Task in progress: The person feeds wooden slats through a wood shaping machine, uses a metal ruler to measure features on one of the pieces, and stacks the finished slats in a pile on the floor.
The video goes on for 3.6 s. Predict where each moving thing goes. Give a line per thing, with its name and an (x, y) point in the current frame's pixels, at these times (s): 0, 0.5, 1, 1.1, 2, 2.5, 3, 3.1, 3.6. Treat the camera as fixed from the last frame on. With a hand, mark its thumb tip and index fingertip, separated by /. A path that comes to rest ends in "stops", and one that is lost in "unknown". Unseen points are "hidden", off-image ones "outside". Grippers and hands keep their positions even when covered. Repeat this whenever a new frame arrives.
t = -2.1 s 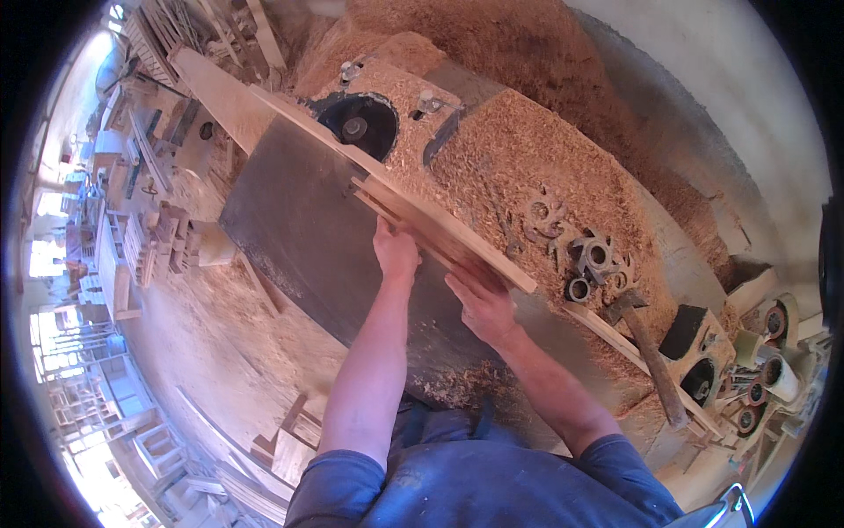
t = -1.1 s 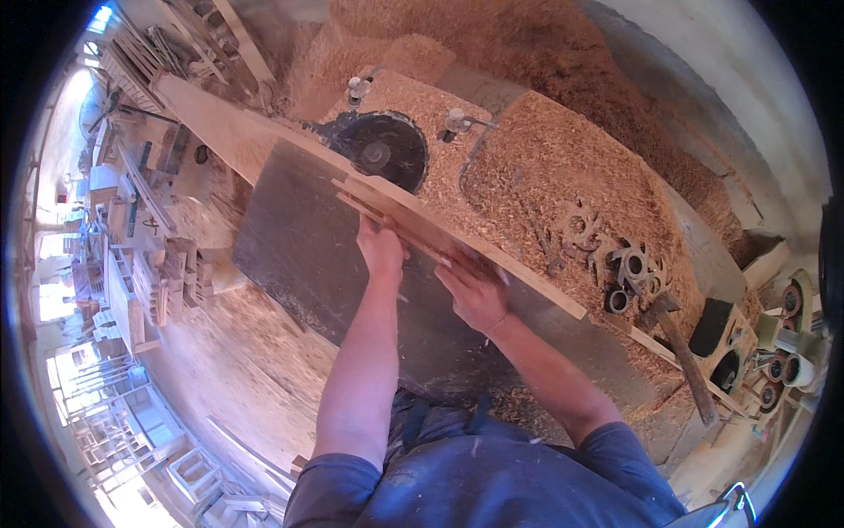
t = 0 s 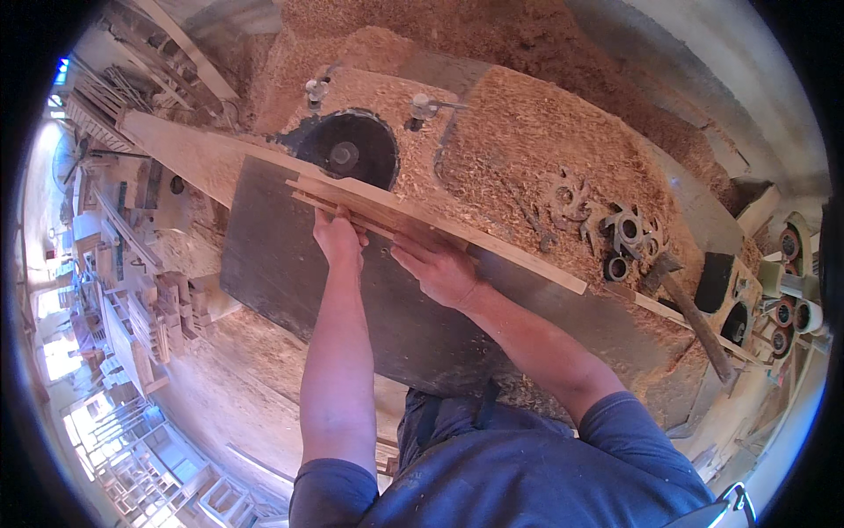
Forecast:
grooved wooden slat with tenons: (376, 215) (371, 216) (365, 214) (365, 212) (347, 205) (325, 197) (307, 185) (293, 173) (268, 202)
left hand: (342, 203)/(337, 196) (335, 202)/(331, 193) (331, 199)/(325, 191) (330, 200)/(324, 190) (311, 192)/(309, 184) (290, 182)/(288, 175) (276, 175)/(273, 167) (268, 173)/(264, 165) (288, 203)/(248, 202)
right hand: (412, 267)/(398, 252) (413, 264)/(395, 245) (405, 263)/(386, 242) (401, 262)/(383, 241) (374, 249)/(359, 230) (347, 237)/(334, 219) (336, 220)/(317, 206) (327, 213)/(308, 201) (308, 261)/(280, 238)

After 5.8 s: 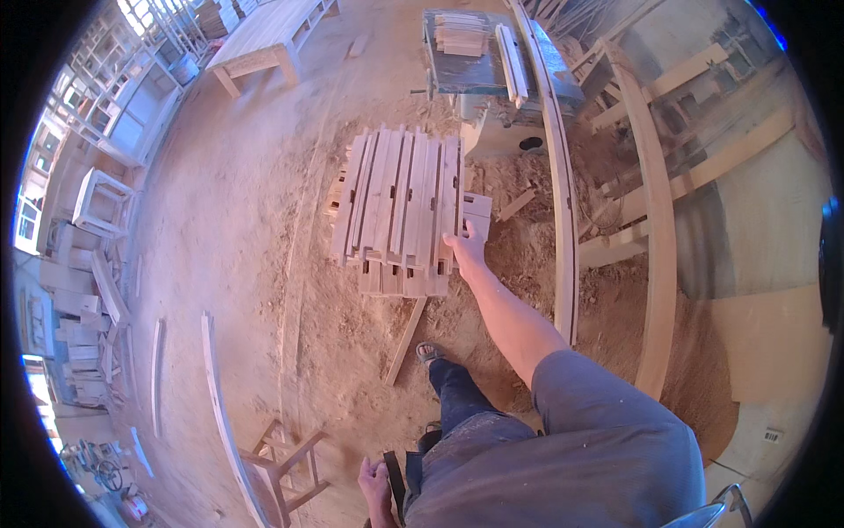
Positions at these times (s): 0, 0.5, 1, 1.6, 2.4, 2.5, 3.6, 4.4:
left hand: (383, 468)/(366, 460) (393, 458)/(382, 450) (414, 506)/(406, 499) outside outside outside outside outside
right hand: (441, 237)/(460, 220) (453, 235)/(468, 221) (477, 303)/(481, 295) outside outside outside outside outside

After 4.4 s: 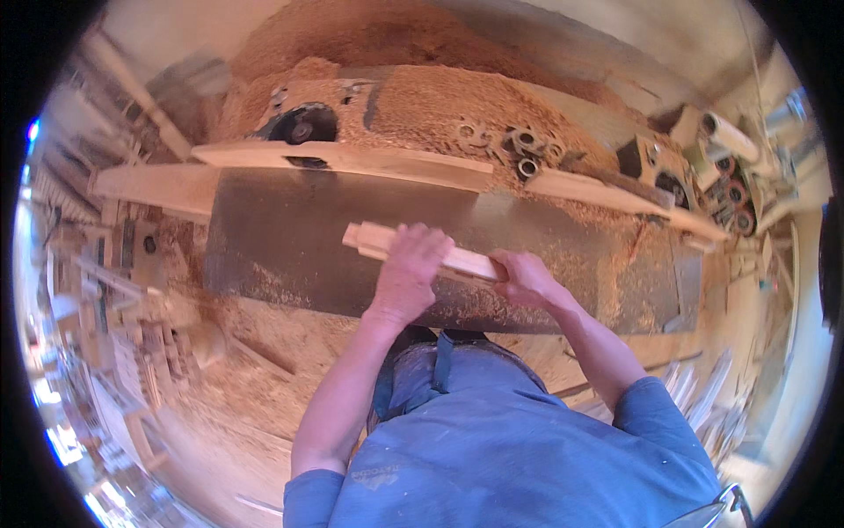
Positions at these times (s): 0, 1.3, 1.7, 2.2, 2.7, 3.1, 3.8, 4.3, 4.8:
grooved wooden slat with tenons: (425, 253) (394, 189) (382, 185) (366, 182) (350, 180) (334, 179) (300, 175) (282, 172) (269, 173)
left hand: (429, 271)/(444, 239) (377, 192)/(367, 193) (364, 192)/(358, 190) (350, 191)/(347, 189) (333, 187)/(330, 187) (316, 186)/(312, 185) (283, 182)/(280, 180) (266, 182)/(263, 180) (253, 179)/(253, 179)
right hand: (500, 287)/(490, 263) (446, 224)/(426, 214) (436, 222)/(414, 212) (420, 218)/(398, 209) (398, 213)/(378, 206) (378, 213)/(357, 204) (335, 208)/(319, 199) (309, 203)/(298, 195) (294, 201)/(283, 193)

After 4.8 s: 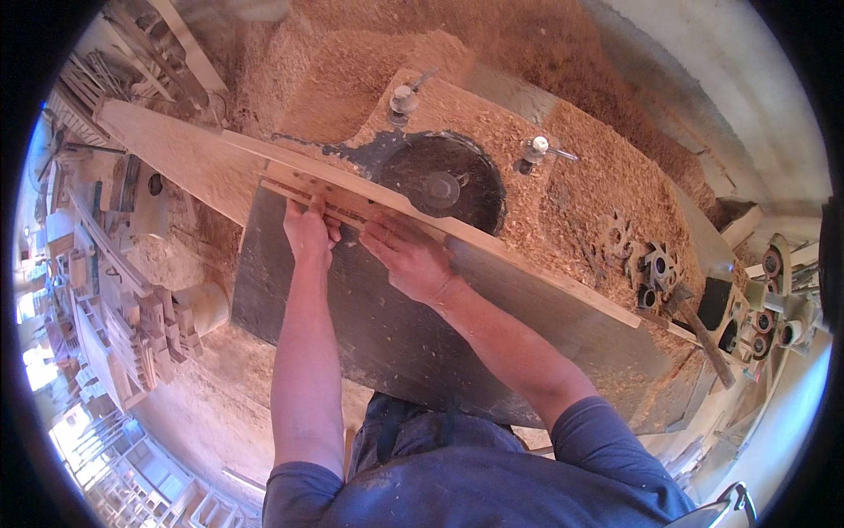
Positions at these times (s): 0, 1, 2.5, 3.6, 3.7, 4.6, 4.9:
grooved wooden slat with tenons: (351, 209) (252, 292) (119, 354) (122, 346) (120, 345) (118, 346) (117, 352)
left hand: (316, 193)/(315, 192) (266, 273)/(246, 247) (132, 336)/(136, 331) (131, 334)/(137, 337) (127, 331)/(134, 333) (133, 339)/(138, 340) (157, 364)/(159, 364)
right hand: (383, 256)/(368, 239) (347, 390)/(325, 381) (338, 352)/(342, 345) (346, 340)/(347, 331) (345, 342)/(345, 333) (314, 364)/(317, 359) (341, 363)/(340, 363)

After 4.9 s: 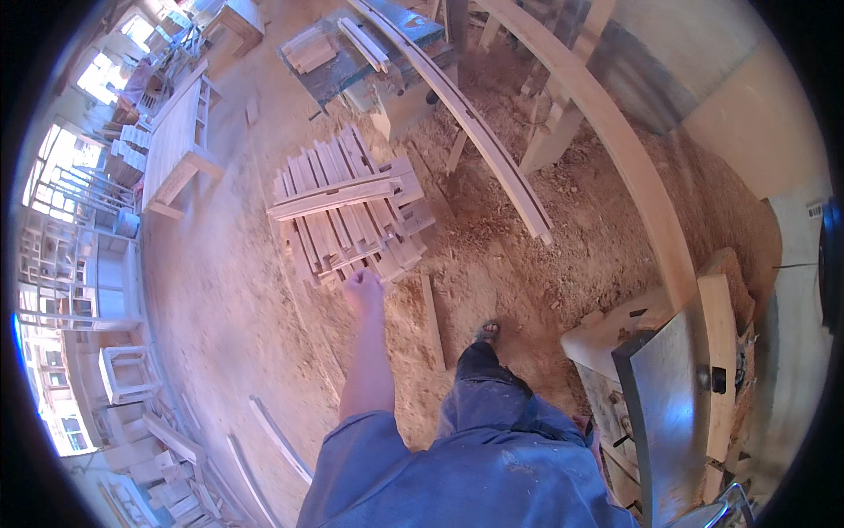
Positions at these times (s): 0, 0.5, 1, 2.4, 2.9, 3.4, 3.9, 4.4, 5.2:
grooved wooden slat with tenons: hidden hidden hidden hidden outside outside outside outside (676, 516)
left hand: (367, 268)/(370, 271) (337, 268)/(327, 258) (334, 212)/(337, 184) (433, 212)/(437, 198) (573, 359)/(583, 354) (581, 397)/(583, 395) (630, 435)/(633, 435) (616, 503)/(618, 503) (676, 514)/(674, 508)
right hand: (584, 417)/(574, 416) (552, 444)/(552, 437) (559, 426)/(556, 420) (506, 443)/(509, 436) (482, 505)/(487, 503) outside outside outside outside/(639, 511)

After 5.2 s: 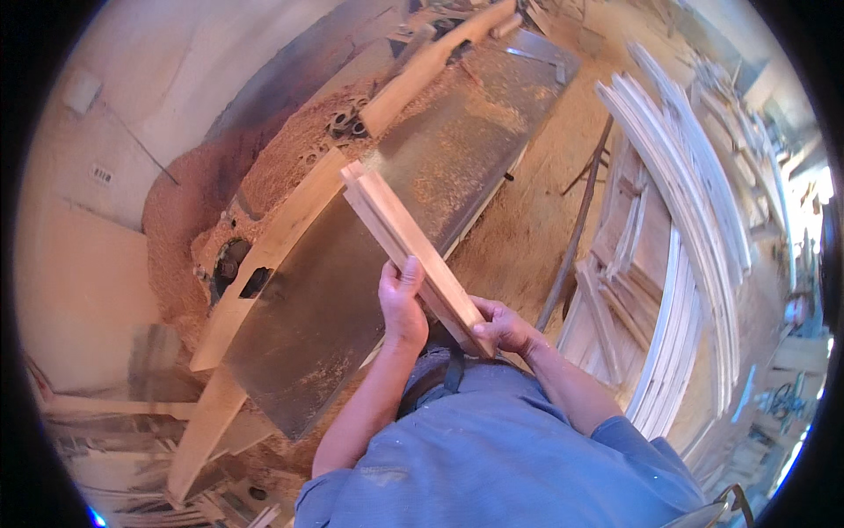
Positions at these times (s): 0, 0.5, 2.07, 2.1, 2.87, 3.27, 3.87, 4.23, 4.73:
grooved wooden slat with tenons: (415, 259) (343, 231) (327, 227) (325, 225) (303, 233) (290, 245) (262, 280) (246, 300) (243, 320)
left hand: (413, 258)/(413, 252) (350, 244)/(340, 228) (337, 225)/(337, 254) (335, 226)/(334, 255) (316, 253)/(311, 269) (305, 266)/(300, 276) (275, 302)/(270, 308) (258, 323)/(253, 327) (250, 340)/(247, 343)
right hand: (474, 331)/(451, 301) (426, 242)/(402, 265) (387, 191)/(362, 200) (386, 192)/(362, 201) (360, 218)/(342, 228) (346, 231)/(330, 239) (311, 274)/(294, 284) (291, 301)/(276, 307) (276, 324)/(264, 328)

